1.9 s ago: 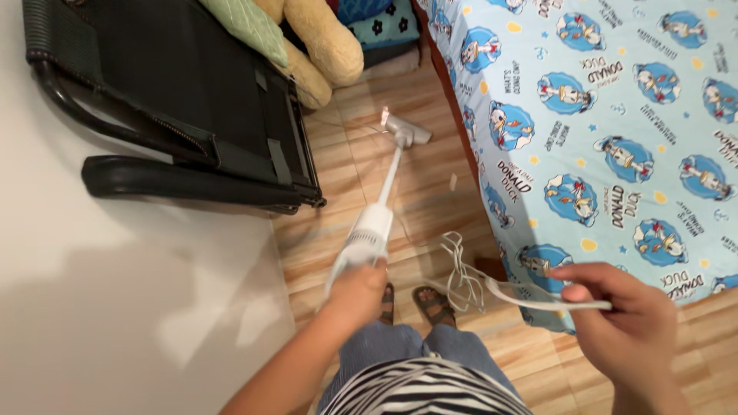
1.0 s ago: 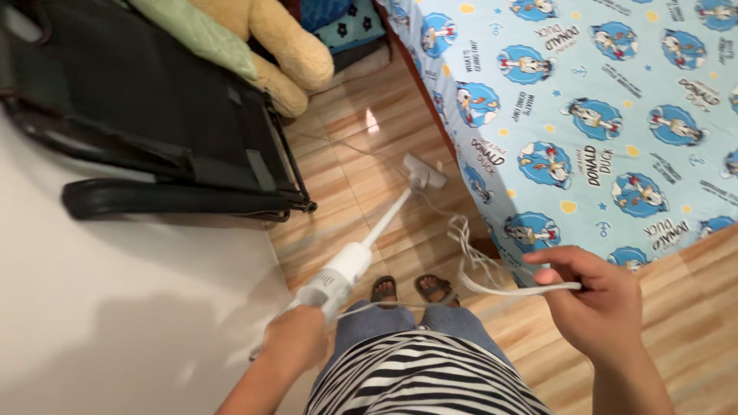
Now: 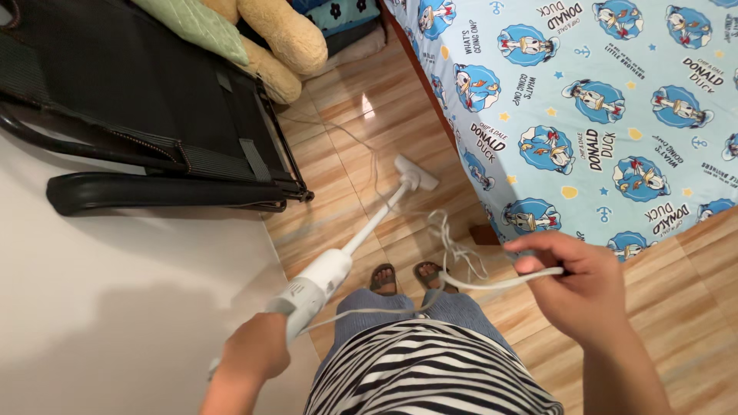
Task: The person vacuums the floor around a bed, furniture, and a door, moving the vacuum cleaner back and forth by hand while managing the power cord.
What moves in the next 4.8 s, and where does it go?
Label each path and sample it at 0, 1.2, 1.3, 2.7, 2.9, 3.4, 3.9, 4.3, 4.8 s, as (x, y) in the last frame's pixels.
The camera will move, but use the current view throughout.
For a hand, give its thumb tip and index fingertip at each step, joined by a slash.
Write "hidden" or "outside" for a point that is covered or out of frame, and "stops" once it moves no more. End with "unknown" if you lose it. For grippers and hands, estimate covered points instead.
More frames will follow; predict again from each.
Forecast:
white stick vacuum cleaner: (330, 269) (372, 303) (373, 298) outside outside outside outside outside outside
gray power cord: (467, 285) (440, 231) (433, 229) outside outside outside outside outside outside
left hand: (271, 347)/(278, 334) (376, 367)/(365, 337) (377, 354)/(367, 327) outside outside outside outside outside outside
right hand: (523, 262)/(515, 248) (479, 202)/(474, 197) (463, 204)/(464, 204) outside outside outside outside outside outside

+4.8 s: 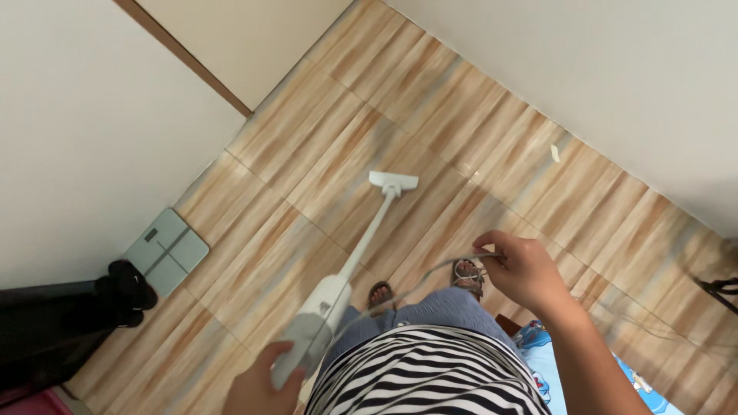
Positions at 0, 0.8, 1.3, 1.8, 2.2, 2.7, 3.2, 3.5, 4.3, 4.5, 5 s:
white stick vacuum cleaner: (331, 294) (380, 147) (376, 214) (397, 220) (479, 165) (510, 148) (418, 213) (449, 193) (537, 184) (519, 187) (510, 191)
gray power cord: (452, 261) (522, 223) (522, 239) (536, 266) (590, 242) (628, 229) (574, 257) (585, 247) (641, 242) (641, 244) (629, 246)
left hand: (301, 369)/(286, 340) (375, 187)/(362, 163) (347, 278)/(346, 242) (337, 269)/(361, 241) (443, 204)/(457, 179) (477, 193)/(490, 165) (339, 261)/(375, 237) (381, 236)/(411, 215) (488, 230)/(508, 208) (470, 229)/(487, 208) (453, 245)/(471, 217)
right hand: (484, 257)/(479, 244) (558, 241)/(567, 241) (553, 251)/(572, 257) (563, 274)/(577, 278) (630, 273)/(640, 285) (665, 267)/(673, 285) (586, 267)/(596, 271) (602, 259)/(612, 266) (666, 277)/(675, 298) stops

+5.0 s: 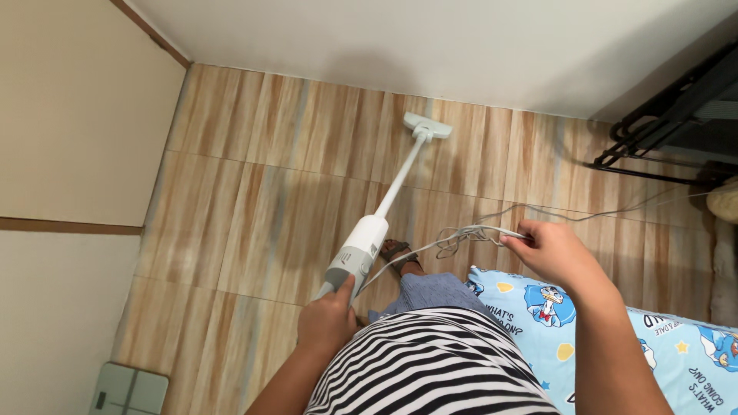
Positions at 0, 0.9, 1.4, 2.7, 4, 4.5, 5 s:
white stick vacuum cleaner: (369, 233) (341, 243) (346, 232) (308, 344) outside (271, 409) (221, 333)
gray power cord: (473, 229) (466, 244) (449, 237) (384, 273) (308, 347) (311, 330) (312, 295)
left hand: (350, 311)/(352, 275) (323, 316)/(328, 287) (320, 295)/(334, 273) outside/(291, 401) outside outside (241, 363)/(226, 361)
right hand: (503, 239)/(522, 249) (492, 248)/(509, 257) (471, 247)/(487, 253) (399, 273)/(418, 269) (320, 337)/(327, 321) (320, 338)/(333, 321) (340, 314)/(362, 297)

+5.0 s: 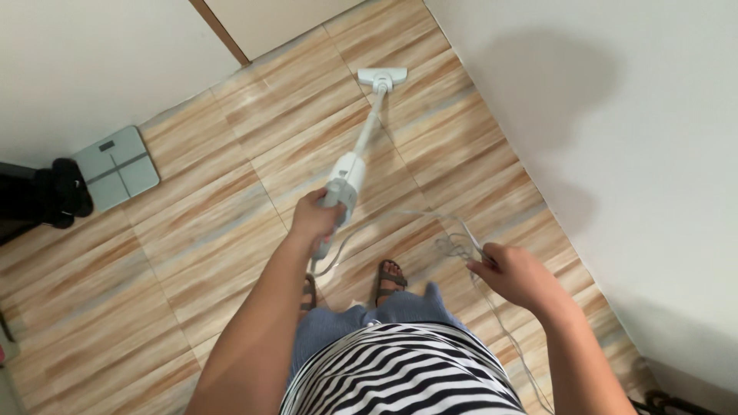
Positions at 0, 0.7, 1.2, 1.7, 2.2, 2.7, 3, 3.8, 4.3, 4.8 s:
white stick vacuum cleaner: (348, 173) (271, 278) (239, 367) (211, 287) (194, 298) outside outside (219, 412) outside (198, 292)
gray power cord: (461, 228) (399, 248) (343, 293) (355, 275) (351, 294) (343, 344) (351, 374) (354, 345) (336, 361) (336, 303)
left hand: (344, 207)/(327, 192) (263, 346)/(248, 323) outside (222, 328)/(205, 316) (204, 349)/(187, 334) outside outside outside outside (208, 328)/(207, 305)
right hand: (469, 264)/(496, 272) (407, 262)/(425, 260) (359, 294)/(378, 288) (378, 294)/(405, 291) (383, 310)/(409, 305) (365, 340)/(387, 329) (368, 375)/(379, 361) (387, 343)/(386, 328) (361, 355)/(370, 346) (377, 324)/(391, 319)

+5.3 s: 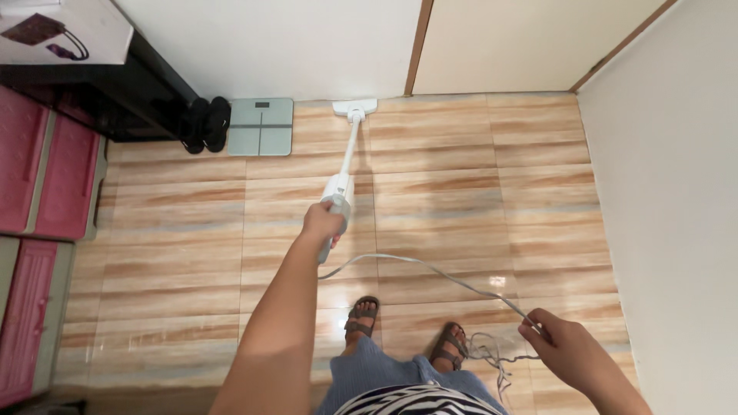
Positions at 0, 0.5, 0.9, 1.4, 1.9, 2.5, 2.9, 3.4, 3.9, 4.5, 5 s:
white stick vacuum cleaner: (339, 190) (323, 298) (325, 314) (328, 233) (334, 179) (341, 227) (388, 206) (479, 139) (475, 141) (415, 172) (424, 148)
gray power cord: (467, 286) (457, 307) (447, 306) (456, 278) (448, 237) (383, 259) (402, 255) (486, 237) (481, 240) hidden hidden
left hand: (339, 219)/(335, 202) (309, 358)/(299, 337) (311, 379)/(302, 353) (323, 272)/(318, 251) (335, 209)/(330, 196) (319, 281)/(323, 250) (396, 252)/(393, 243) (501, 179)/(507, 162) (479, 180)/(471, 157) (401, 201)/(395, 181) (414, 181)/(401, 169)
right hand: (524, 330)/(530, 332) (490, 311)/(496, 311) (477, 313)/(487, 314) (496, 300)/(513, 306) (494, 266)/(497, 265) (398, 250)/(395, 233) (396, 244)/(388, 229) (476, 165)/(474, 149) (461, 170)/(454, 159) (389, 205)/(385, 189) (402, 176)/(400, 153)

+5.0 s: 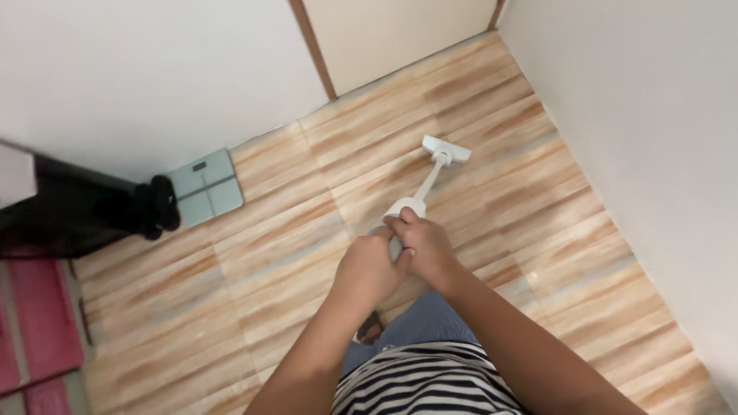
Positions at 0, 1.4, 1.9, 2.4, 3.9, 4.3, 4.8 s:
white stick vacuum cleaner: (408, 209) (482, 108) (423, 152) (491, 108) (460, 185) (381, 231) (367, 254)
gray power cord: hidden (565, 197) (496, 215) (550, 140) (499, 241) (493, 233) (554, 227)
left hand: (411, 252)/(393, 240) (492, 153)/(474, 129) (392, 202)/(371, 183) (481, 148)/(463, 138) (452, 235)/(437, 214) (361, 284)/(346, 265) (356, 309)/(332, 291)
right hand: (396, 241)/(384, 217) (461, 157)/(460, 129) (520, 199)/(522, 189) (563, 161)/(557, 183) (516, 216)/(536, 231) (523, 213)/(529, 219) (538, 163)/(537, 189)

